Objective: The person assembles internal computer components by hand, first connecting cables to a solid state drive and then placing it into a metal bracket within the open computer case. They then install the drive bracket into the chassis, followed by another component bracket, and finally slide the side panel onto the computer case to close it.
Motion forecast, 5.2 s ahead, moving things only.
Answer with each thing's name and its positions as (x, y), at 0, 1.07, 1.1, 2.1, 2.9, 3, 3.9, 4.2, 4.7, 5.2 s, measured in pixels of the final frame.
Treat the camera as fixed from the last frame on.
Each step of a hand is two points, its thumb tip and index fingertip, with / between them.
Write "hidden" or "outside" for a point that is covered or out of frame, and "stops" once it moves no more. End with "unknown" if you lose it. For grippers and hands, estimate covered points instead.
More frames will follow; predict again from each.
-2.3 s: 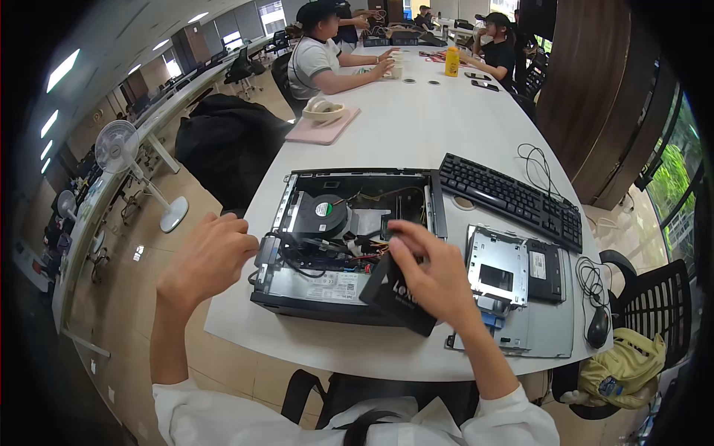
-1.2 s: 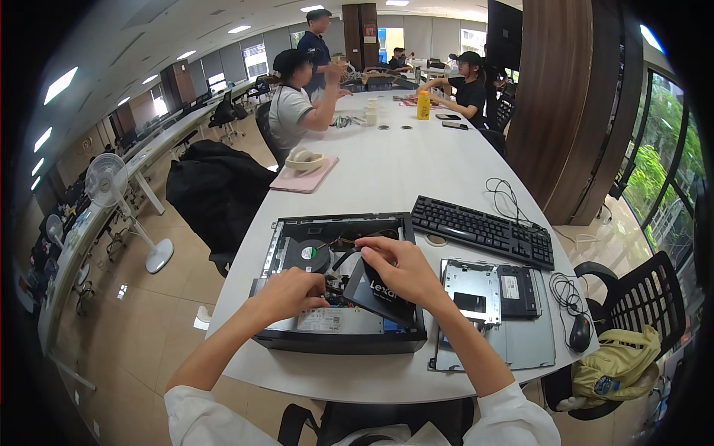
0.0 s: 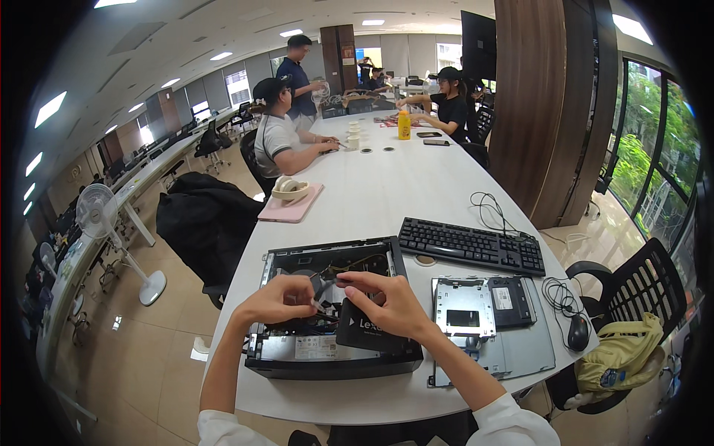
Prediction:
black Lexar solid state drive: (369, 323) (404, 253) (400, 251) (368, 235) (363, 245) (363, 243) (365, 242) (366, 239) (366, 231) (363, 232)
black SATA data cable: (320, 307) (364, 280) (362, 280) (345, 267) (348, 274) (348, 274) (350, 270) (350, 269) (344, 270) (341, 272)
left hand: (316, 311)/(311, 308) (362, 284)/(360, 292) (363, 287)/(359, 294) (345, 278)/(345, 279) (350, 283)/(348, 274) (349, 282)/(347, 273) (350, 282)/(347, 268) (350, 279)/(348, 263) (347, 280)/(342, 277) (346, 278)/(348, 282)
right hand: (350, 290)/(342, 281) (411, 228)/(408, 207) (409, 229)/(405, 207) (390, 224)/(384, 211) (380, 234)/(374, 223) (381, 232)/(376, 218) (383, 232)/(377, 220) (386, 228)/(380, 215) (389, 223)/(388, 198) (383, 227)/(383, 197)

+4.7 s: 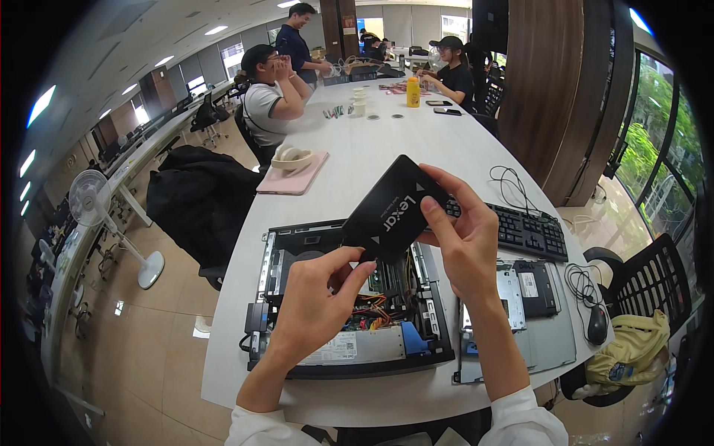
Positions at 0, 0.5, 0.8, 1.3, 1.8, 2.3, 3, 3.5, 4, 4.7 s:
black Lexar solid state drive: (394, 209) (392, 210) (398, 218) (427, 211) (381, 242) (311, 216) (313, 212) (375, 249) (383, 243) (377, 240)
black SATA data cable: (366, 256) (362, 260) (362, 264) (377, 270) (361, 294) (332, 283) (332, 277) (367, 305) (365, 306) (361, 306)
SATA power cable with multicolored wires: hidden hidden hidden (368, 320) (368, 320) (368, 320) (368, 320) (372, 313) (375, 306) (369, 313)
left hand: (369, 269)/(361, 264) (368, 267)/(369, 270) (373, 269)/(366, 261) (331, 255)/(328, 229) (343, 243)/(335, 221) (317, 231)/(312, 220) (305, 232)/(323, 218) (359, 272)/(346, 220) (385, 300)/(371, 298) (356, 295)/(353, 298)
right hand: (425, 200)/(421, 168) (418, 205)/(418, 166) (425, 207)/(422, 178) (453, 198)/(442, 175) (399, 223)/(383, 205) (366, 263)/(360, 243) (374, 277)/(351, 262) (373, 265)/(379, 273) (380, 244)/(387, 258) (384, 243)/(377, 252)

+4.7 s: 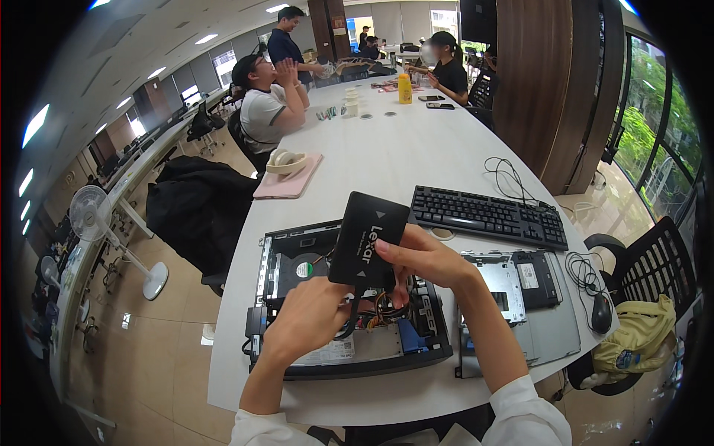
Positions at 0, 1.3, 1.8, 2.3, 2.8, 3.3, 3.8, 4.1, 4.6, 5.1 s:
black Lexar solid state drive: (368, 240) (370, 224) (360, 267) (370, 242) (386, 240) (393, 226) stops
black SATA data cable: (355, 306) (353, 293) (351, 331) (355, 316) (356, 308) (373, 291) (377, 288) (378, 296) (381, 293) (382, 290)
SATA power cable with multicolored wires: (366, 312) (361, 305) (365, 311) (368, 317) (355, 295) (364, 286) (365, 274) stops
left hand: (352, 295)/(350, 298) (349, 275)/(366, 278) (372, 321)/(389, 304) (364, 308)/(378, 295) (355, 296)/(358, 288) (360, 295)/(368, 287) (363, 279)/(361, 287) (371, 280)/(364, 296) (369, 279)/(360, 298) (367, 279)/(357, 299)
right hand: (374, 242)/(369, 251) (383, 219)/(369, 242) (372, 265)/(355, 269) (383, 243)/(366, 252) (401, 242)/(387, 243) (408, 223)/(404, 234) (404, 219)/(398, 228) (402, 230)/(395, 229) (404, 225)/(397, 230) (403, 227)/(400, 234)

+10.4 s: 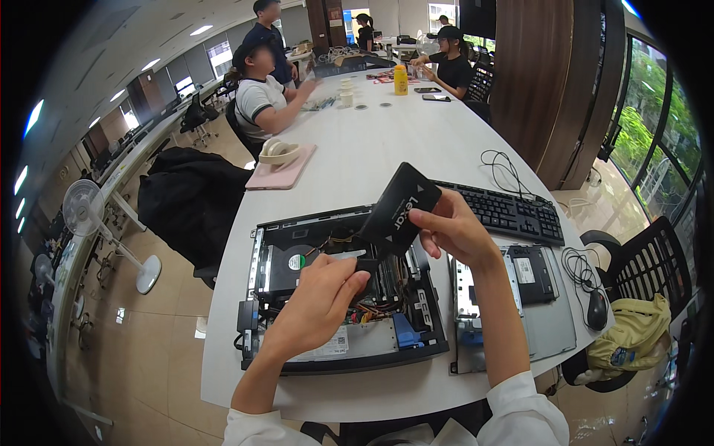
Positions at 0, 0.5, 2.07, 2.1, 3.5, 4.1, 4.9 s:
black Lexar solid state drive: (399, 209) (406, 209) (397, 222) (397, 222) (391, 228) (386, 232) (332, 222)
black SATA data cable: (378, 265) (381, 265) (371, 290) (372, 290) (374, 294) (369, 294) (355, 290)
left hand: (362, 273)/(351, 292) (379, 287)/(360, 280) (372, 273)/(377, 280) (372, 273)/(377, 280) (364, 275)/(368, 276) (363, 279)/(348, 251) (343, 258)/(335, 234)
right hand: (411, 213)/(403, 208) (415, 213)/(410, 209) (406, 218)/(401, 204) (407, 218)/(402, 203) (397, 229)/(396, 210) (391, 234)/(391, 209) (407, 226)/(400, 170)

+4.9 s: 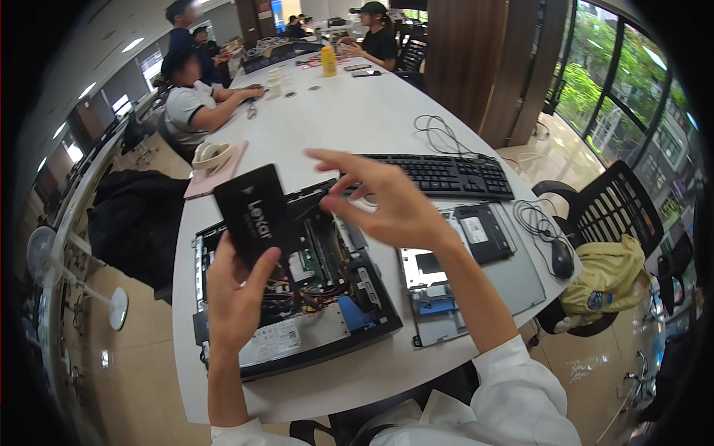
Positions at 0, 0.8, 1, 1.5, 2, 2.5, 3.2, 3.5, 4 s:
black Lexar solid state drive: (257, 216) (275, 219) (282, 215) (280, 217) (283, 216) (351, 242) (375, 287) (375, 283) (372, 271)
silver metal drive bracket with blue latch: (426, 260) (434, 248) (435, 245) (435, 246) (463, 184) (431, 137) (477, 153) (480, 169) (454, 130)
left hand: (274, 251)/(263, 228) (285, 250)/(272, 227) (291, 252)/(277, 229) (291, 251)/(270, 219) (286, 255)/(244, 204) (327, 280)/(319, 255) (343, 314)/(339, 294) (342, 314)/(335, 295) (345, 302)/(338, 282)
right hand: (332, 206)/(313, 149) (441, 244)/(459, 209) (442, 253)/(464, 215) (448, 247)/(453, 207) (488, 195)/(469, 188) (465, 153)/(444, 133) (466, 164)/(420, 121) (470, 177)/(413, 128) (451, 141)/(418, 115)

